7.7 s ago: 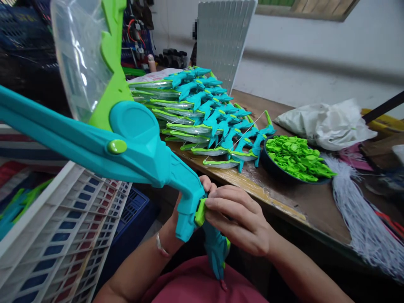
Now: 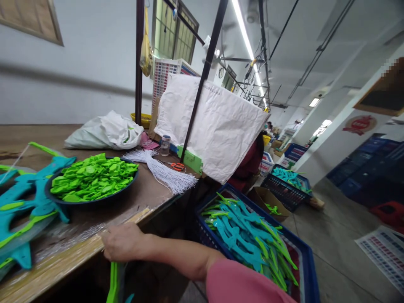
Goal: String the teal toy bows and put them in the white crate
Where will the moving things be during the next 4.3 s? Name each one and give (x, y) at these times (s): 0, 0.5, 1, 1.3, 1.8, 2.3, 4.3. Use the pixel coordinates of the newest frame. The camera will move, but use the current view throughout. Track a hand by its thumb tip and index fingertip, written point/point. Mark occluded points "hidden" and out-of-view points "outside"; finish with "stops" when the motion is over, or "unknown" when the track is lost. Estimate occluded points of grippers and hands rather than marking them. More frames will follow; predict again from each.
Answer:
white bowstring: hidden (147, 227) (111, 274) hidden hidden hidden hidden
right hand: (102, 249)/(107, 245) (150, 226)/(151, 226) outside unknown

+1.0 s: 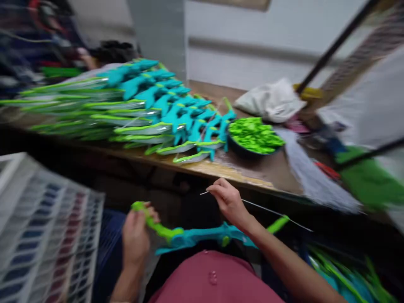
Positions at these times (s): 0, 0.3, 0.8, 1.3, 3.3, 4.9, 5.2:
teal toy bow with green tips: (211, 235) (194, 241) (175, 239) (179, 239) (195, 233) hidden hidden
white bowstring: (256, 205) (204, 226) (118, 259) (118, 261) (186, 219) hidden hidden
left hand: (151, 201)/(156, 199) (100, 246)/(133, 236) (89, 270)/(127, 262) (93, 269)/(129, 263) (128, 235)/(140, 224) unknown
right hand: (211, 190)/(205, 192) (146, 217)/(142, 229) (130, 244)/(125, 258) (130, 247)/(124, 261) (134, 234)/(121, 237) unknown

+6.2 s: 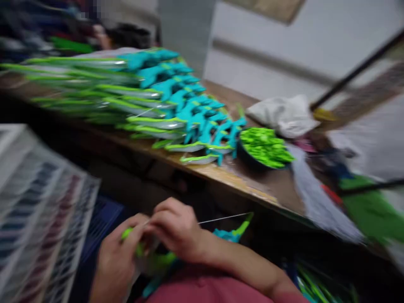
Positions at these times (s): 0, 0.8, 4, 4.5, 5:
teal toy bow with green tips: (218, 239) (169, 269) hidden hidden hidden
white bowstring: (211, 221) (196, 226) hidden hidden hidden
left hand: (149, 222)/(152, 231) (139, 229)/(140, 242) outside unknown
right hand: (134, 239)/(141, 233) (147, 229)/(145, 237) unknown

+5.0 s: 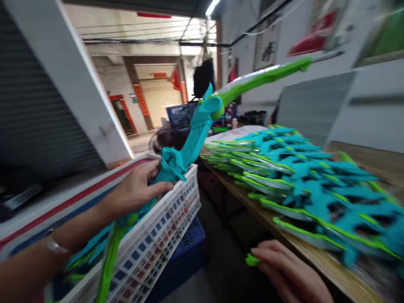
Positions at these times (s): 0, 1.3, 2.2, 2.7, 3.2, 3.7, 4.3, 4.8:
teal toy bow with green tips: (167, 168) outside outside (262, 287) outside outside outside outside
small green plastic cap: (252, 259) outside hidden hidden hidden hidden hidden hidden
left hand: (176, 185)/(173, 176) outside outside (251, 277)/(261, 279) outside/(273, 293) outside outside outside
right hand: (276, 277)/(261, 262) outside outside outside outside outside outside outside

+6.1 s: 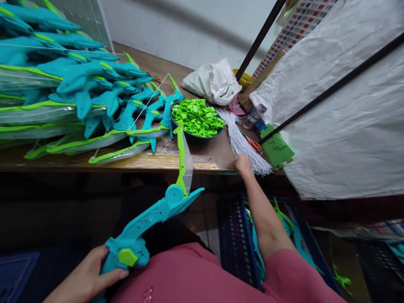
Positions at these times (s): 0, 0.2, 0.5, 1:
teal toy bow with green tips: (125, 251) (128, 252) (141, 223) (133, 257)
small green plastic cap: (128, 257) (127, 256) (139, 226) (133, 260)
white bowstring: (234, 150) (231, 150) (216, 159) (163, 204)
left hand: (128, 267)/(129, 258) (127, 269)/(138, 254) (139, 244)/(153, 222) (128, 281)/(137, 266)
right hand: (231, 159)/(236, 157) (221, 161)/(224, 160) (178, 211)/(171, 211) (165, 200)/(161, 202)

